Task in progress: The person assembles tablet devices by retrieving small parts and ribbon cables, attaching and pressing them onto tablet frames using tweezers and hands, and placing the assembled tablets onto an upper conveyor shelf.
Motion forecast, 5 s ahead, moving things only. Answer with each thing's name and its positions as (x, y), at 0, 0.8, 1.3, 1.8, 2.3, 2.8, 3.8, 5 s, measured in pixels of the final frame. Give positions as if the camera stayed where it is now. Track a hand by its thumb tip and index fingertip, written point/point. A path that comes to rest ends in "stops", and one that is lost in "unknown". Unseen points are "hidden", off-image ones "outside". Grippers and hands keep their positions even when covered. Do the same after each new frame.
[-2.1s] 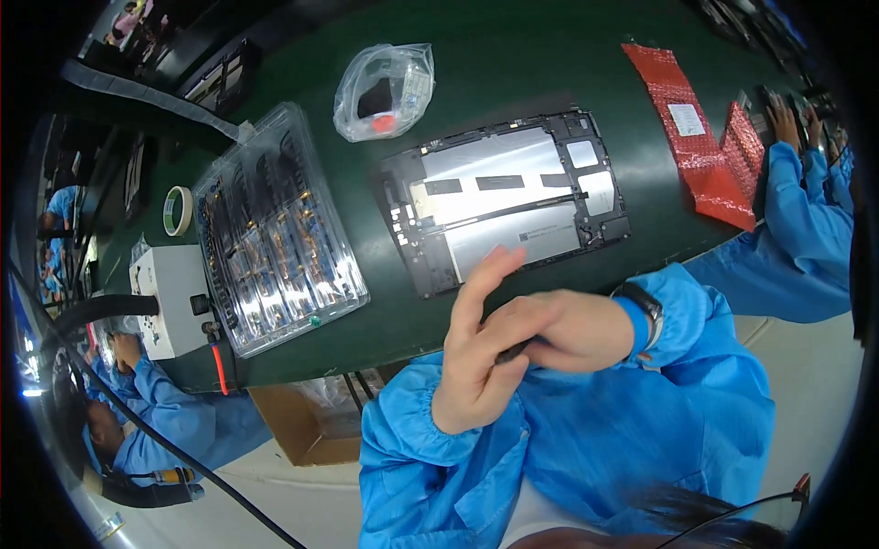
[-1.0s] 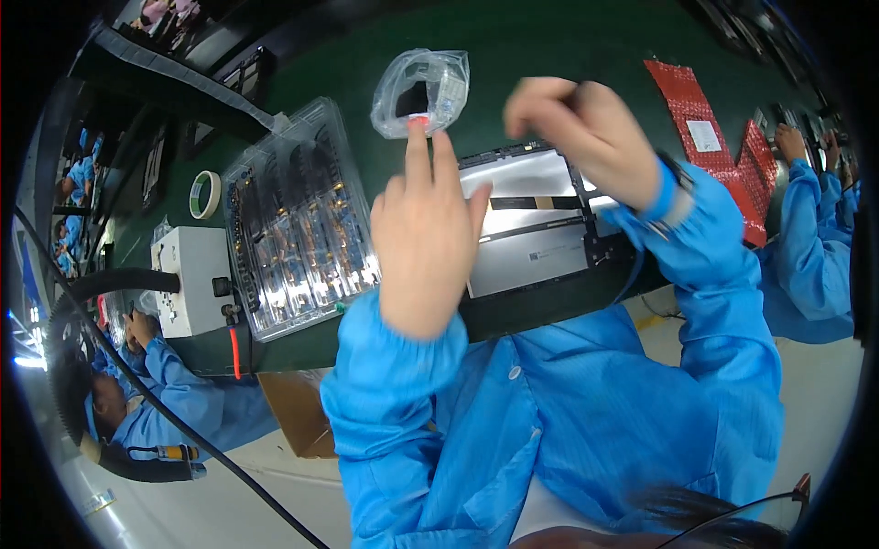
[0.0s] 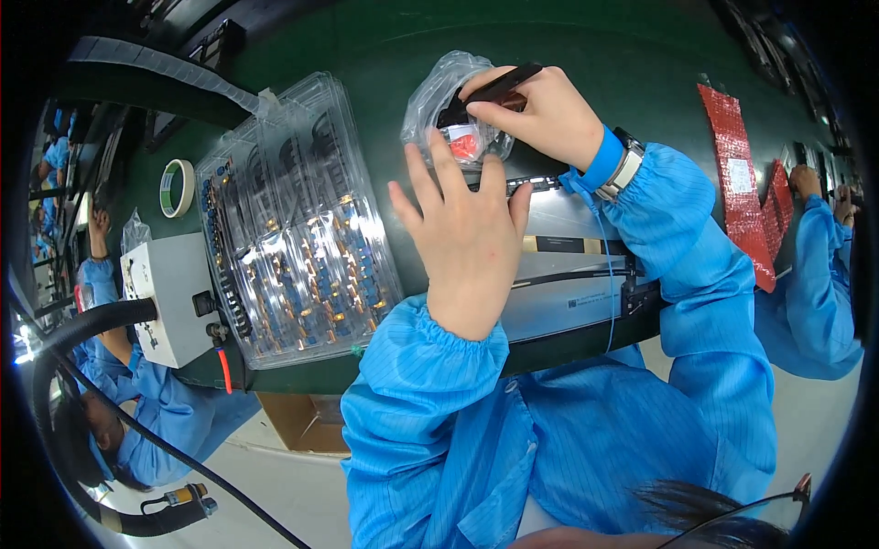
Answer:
black tweezers: (497, 86) (607, 378) (342, 467) (363, 459) (391, 447) (643, 179) (627, 207) (610, 180)
tiny black ring part: hidden (552, 304) (452, 405) (382, 462) (340, 492) hidden hidden hidden
left hand: (517, 187)/(487, 162) (441, 338)/(441, 202) (268, 401)/(257, 377) (245, 455)/(236, 439) (274, 466)/(262, 444) (553, 228)/(543, 179) (543, 234)/(539, 186) (526, 250)/(522, 201)
right hand: (476, 110)/(469, 93) (608, 358)/(597, 359) (302, 453)/(297, 457) (260, 470)/(256, 467) (378, 473)/(350, 457) (611, 187)/(599, 165) (594, 210)/(586, 185) (587, 196)/(572, 177)

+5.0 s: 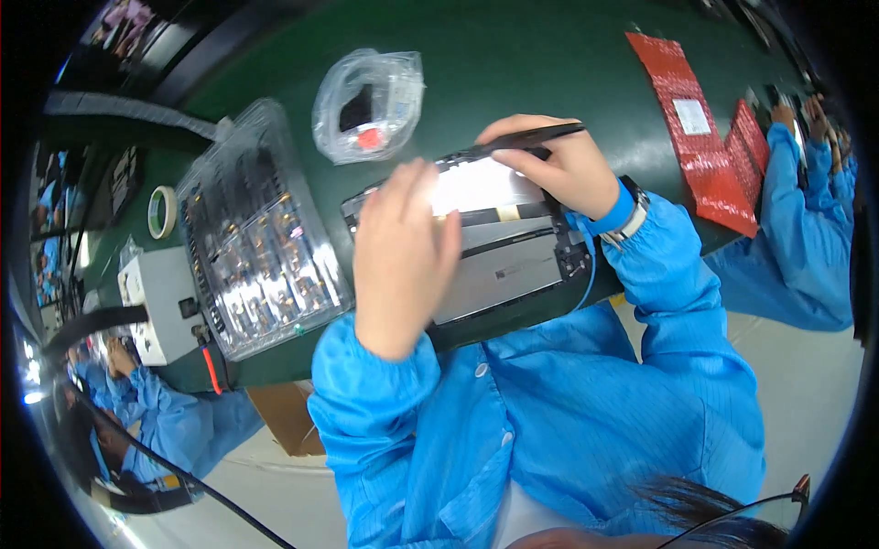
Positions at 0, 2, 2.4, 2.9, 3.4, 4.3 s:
black tweezers: (529, 137) (699, 237) (663, 259) (554, 251) (558, 296) (553, 288)
thin black ribbon cable: hidden hidden (172, 202) (489, 241) (487, 220) (453, 226)
left hand: (448, 216)/(435, 170) (188, 198)/(185, 188) (158, 213)/(147, 205) (457, 317)/(467, 321) (466, 283)/(472, 249) (286, 422)/(282, 420)
right hand: (506, 157)/(490, 142) (630, 223)/(630, 220) (592, 251)/(590, 221) (483, 279)/(454, 238) (502, 278)/(486, 253) (509, 271)/(493, 252)

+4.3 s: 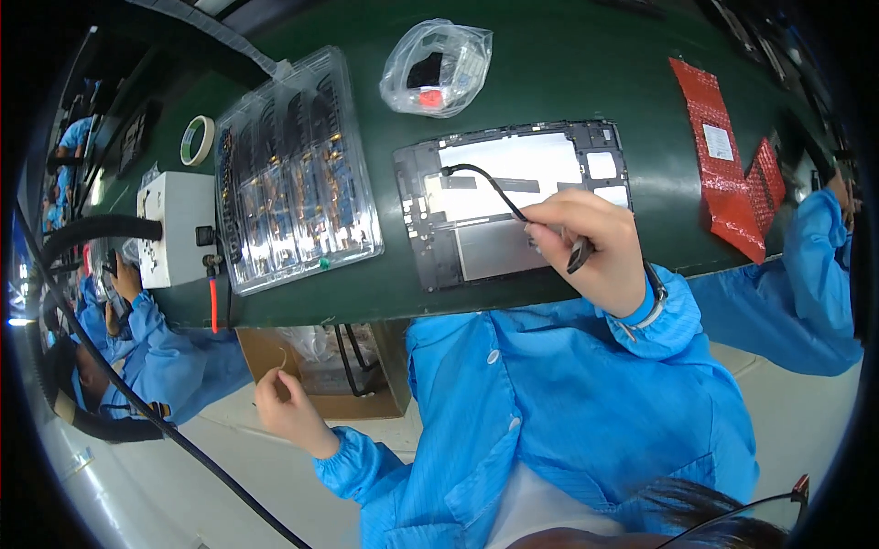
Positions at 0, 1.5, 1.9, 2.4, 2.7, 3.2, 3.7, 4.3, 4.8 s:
black tweezers: (578, 255) (603, 300) (593, 331) (636, 277) (652, 266) (600, 117) (524, 191) (634, 162) (640, 146)
thin black ribbon cable: (494, 185) (504, 220) (495, 259) (551, 229) (566, 218) (576, 104) (571, 127) (564, 151) (559, 145)
left hand: (281, 374)/(277, 372) (492, 231)/(471, 202) (447, 256)/(446, 238) (320, 270)/(318, 258) (330, 290)/(323, 267) (490, 163)/(484, 108) (498, 171)/(487, 94) (508, 191)/(530, 118) (487, 189)/(509, 138)
right hand: (539, 235)/(528, 214) (521, 256)/(520, 230) (512, 280)/(509, 257) (553, 240)/(560, 222) (577, 225)/(582, 207) (591, 118)/(584, 100) (540, 163)/(528, 143) (629, 155)/(622, 138) (609, 140)/(612, 121)

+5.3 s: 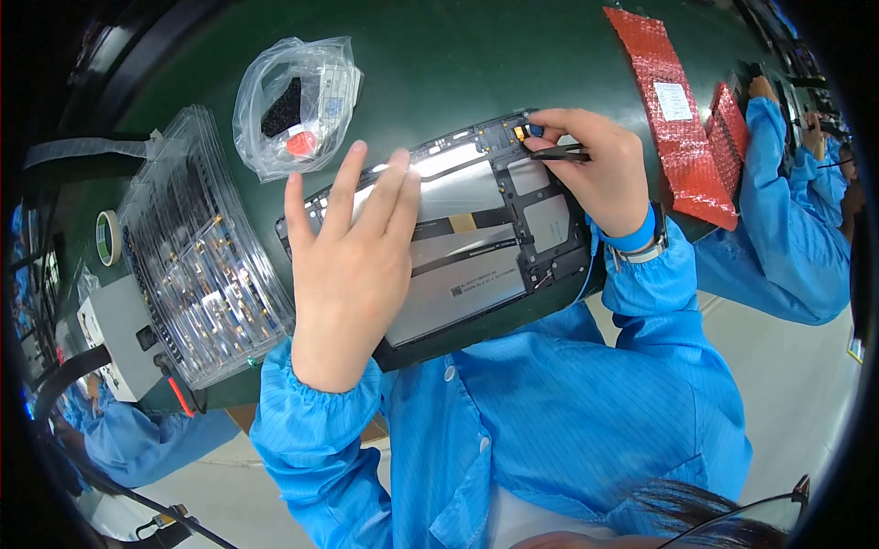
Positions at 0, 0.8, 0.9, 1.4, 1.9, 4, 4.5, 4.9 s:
black tablet frame with silver panel: (439, 233) (439, 233) (439, 233) (439, 233) (414, 248) (660, 196) (406, 234) (407, 232)
black tweezers: (560, 152) (547, 148) (547, 147) (575, 174) (444, 207) hidden (428, 162) (419, 190)
thin black ribbon cable: (470, 162) (481, 156) (491, 155) (452, 151) stops
left hand: (390, 234)/(401, 188) (416, 220)/(429, 191) (427, 218)/(438, 192) (378, 301)/(392, 249) (458, 360)/(482, 315) (563, 321)/(603, 279) (455, 289)/(454, 248) (450, 398)/(470, 368)
right hand: (547, 153)/(535, 115) (544, 150)/(532, 116) (544, 151)/(534, 116) (562, 126)/(540, 102) (475, 178)/(422, 154) (582, 260)/(571, 218) (445, 157)/(397, 128) (453, 166)/(392, 138)

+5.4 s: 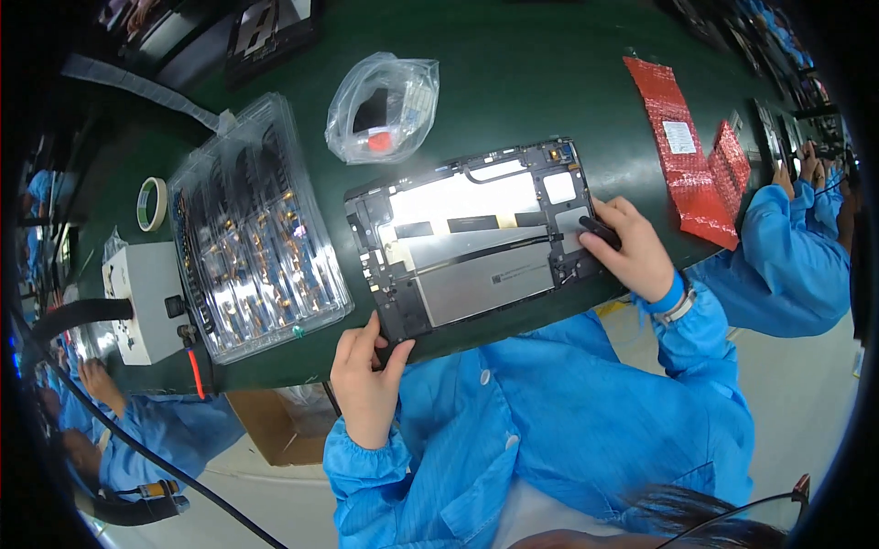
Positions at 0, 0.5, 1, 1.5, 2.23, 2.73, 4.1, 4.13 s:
black tablet frame with silver panel: (474, 239) (476, 218) (331, 3) (341, 12) (342, 19) (267, 28) stops
black tweezers: (599, 229) (681, 195) (625, 147) (613, 184) (599, 184) (631, 161) hidden hidden
left hand: (407, 345)/(376, 314) (365, 358)/(323, 295) (214, 56)/(234, 46) (247, 44)/(262, 39) (266, 50)/(267, 54) (338, 37)/outside (355, 483)/(365, 473) (360, 494)/(372, 488)
right hand: (588, 237)/(589, 198) (646, 208)/(613, 156) (591, 139)/(573, 116) (582, 173)/(566, 145) (569, 176)/(554, 150) (597, 136)/(572, 126) unknown

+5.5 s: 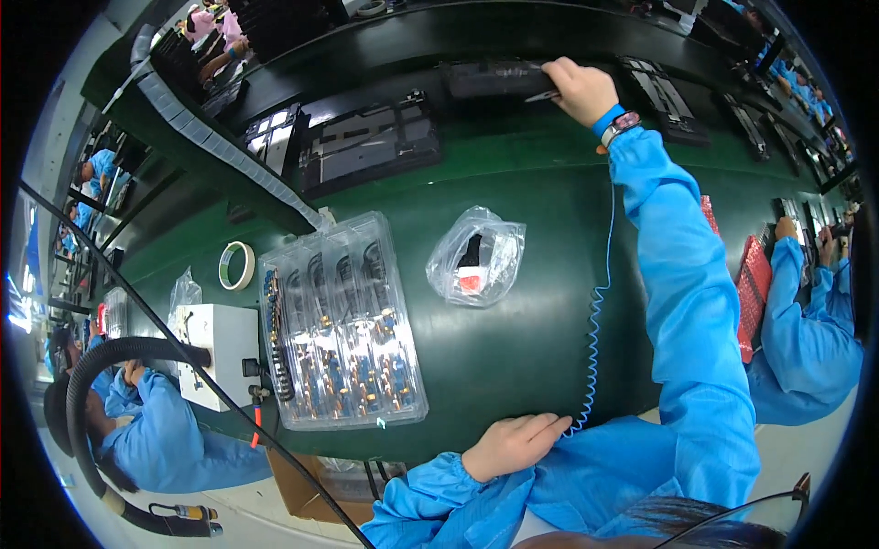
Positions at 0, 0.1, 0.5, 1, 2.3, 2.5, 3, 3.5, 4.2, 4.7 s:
black tablet frame with silver panel: (501, 78) (528, 73) (688, 269) (518, 363) stops
black tweezers: (544, 96) (566, 98) (729, 370) (543, 397) (502, 230) (494, 239) (495, 235) (536, 242) (576, 417) (560, 422)
left hand: (548, 433)/(566, 417) (547, 434)/(565, 418) (557, 476)/(569, 466) (539, 489)/(551, 478) (487, 322)/(466, 293) (489, 323)/(470, 304) (493, 327)/(476, 307) (497, 335)/(457, 279) (434, 382)/(475, 317) (437, 383)/(462, 318)
right hand: (551, 87)/(545, 71) (574, 89)/(568, 65) (723, 327)/(741, 301) (530, 424)/(519, 418) (469, 261)/(464, 243) (475, 258)/(469, 241) (475, 254)/(469, 241) (498, 265)/(491, 245) (528, 445)/(516, 422) (518, 440)/(503, 425)

